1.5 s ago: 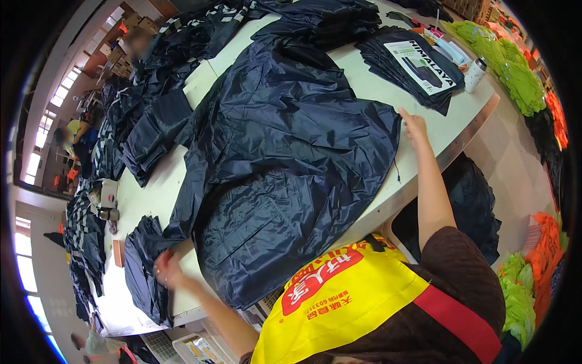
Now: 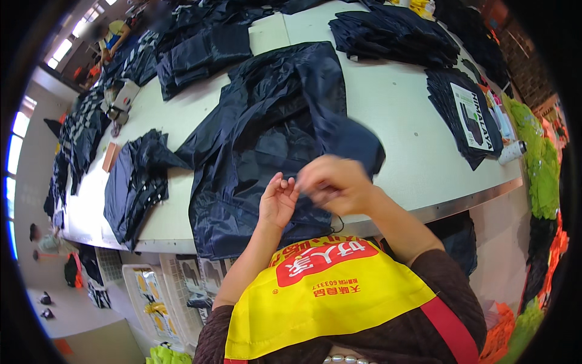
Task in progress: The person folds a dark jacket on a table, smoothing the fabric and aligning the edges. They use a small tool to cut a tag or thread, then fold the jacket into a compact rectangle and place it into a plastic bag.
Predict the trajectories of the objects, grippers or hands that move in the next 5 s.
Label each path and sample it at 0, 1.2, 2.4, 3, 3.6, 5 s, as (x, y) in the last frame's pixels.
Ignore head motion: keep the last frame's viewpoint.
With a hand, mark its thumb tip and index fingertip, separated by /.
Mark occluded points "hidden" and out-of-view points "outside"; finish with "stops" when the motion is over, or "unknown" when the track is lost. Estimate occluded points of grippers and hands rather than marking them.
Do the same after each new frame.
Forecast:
dark navy jacket: (273, 150) (260, 151) (270, 153) (265, 153) (267, 160) (262, 158)
small thread snips: hidden (290, 151) (297, 165) (313, 142) (307, 166) (302, 199)
left hand: (277, 181)/(279, 174) (290, 178)/(302, 175) (267, 174)/(278, 173) (280, 171)/(283, 160) (284, 202)/(289, 195) (293, 181)/(302, 185)
right hand: (313, 191)/(307, 187) (297, 152)/(292, 148) (302, 173)/(300, 181) (322, 147)/(313, 150) (313, 176)/(311, 178) (327, 206)/(327, 189)

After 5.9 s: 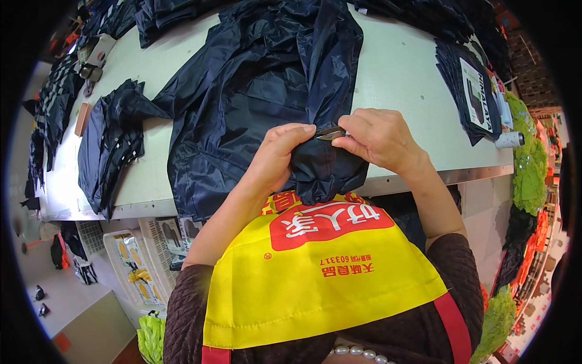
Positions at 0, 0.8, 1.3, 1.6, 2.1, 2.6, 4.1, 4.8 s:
dark navy jacket: (264, 105) (272, 74) (280, 73) (263, 75) (273, 84) (269, 92) (264, 184) (280, 355)
small thread snips: (332, 134) hidden hidden hidden (429, 111) (441, 113) stops
left hand: (308, 129)/(318, 136) (268, 111)/(258, 109) (244, 115)/(241, 105) (315, 167)/(313, 157) (100, 113)/(107, 106) (300, 128)/(286, 103) (258, 286)/(272, 267) outside
right hand: (335, 144)/(350, 132) (286, 164)/(299, 149) (281, 164)/(291, 155) (351, 109)/(354, 111) (416, 115)/(430, 107) (330, 119)/(330, 122) (270, 179)/(263, 173) outside

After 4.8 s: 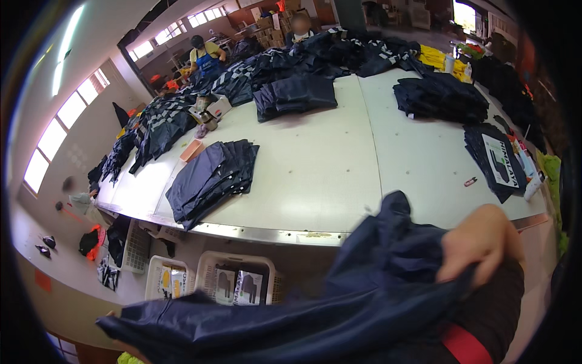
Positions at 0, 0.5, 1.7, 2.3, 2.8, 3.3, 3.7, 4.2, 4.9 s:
dark navy jacket: (346, 300) (336, 147) (361, 155) (347, 170) (348, 163) (352, 158) (363, 164) (366, 160) (361, 163)
left hand: (136, 312)/(129, 303) (207, 85)/(188, 86) (274, 190)/(260, 177) (253, 192)/(243, 175) (283, 197)/(267, 199) (219, 143)/(216, 143) (368, 200)/(365, 190) (393, 178)/(391, 186) (403, 176)/(396, 181)
right hand: (471, 299)/(442, 298) (424, 57)/(429, 56) (447, 169)/(448, 169) (396, 197)/(397, 192) (398, 196)/(402, 195) (400, 200)/(402, 199) (395, 200)/(395, 200) (393, 191)/(396, 188) (409, 186)/(404, 190)

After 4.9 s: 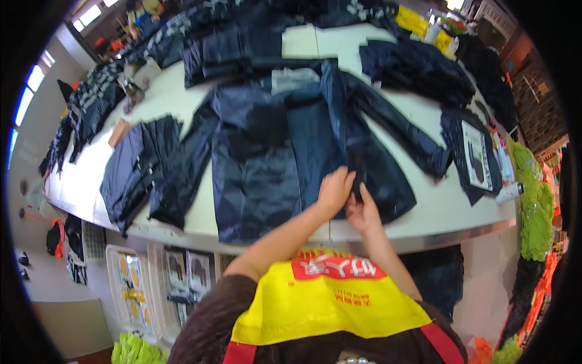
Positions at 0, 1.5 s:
left hand: (354, 174)/(345, 179) (286, 210)/(281, 210)
right hand: (362, 184)/(354, 188) (336, 175)/(330, 179)

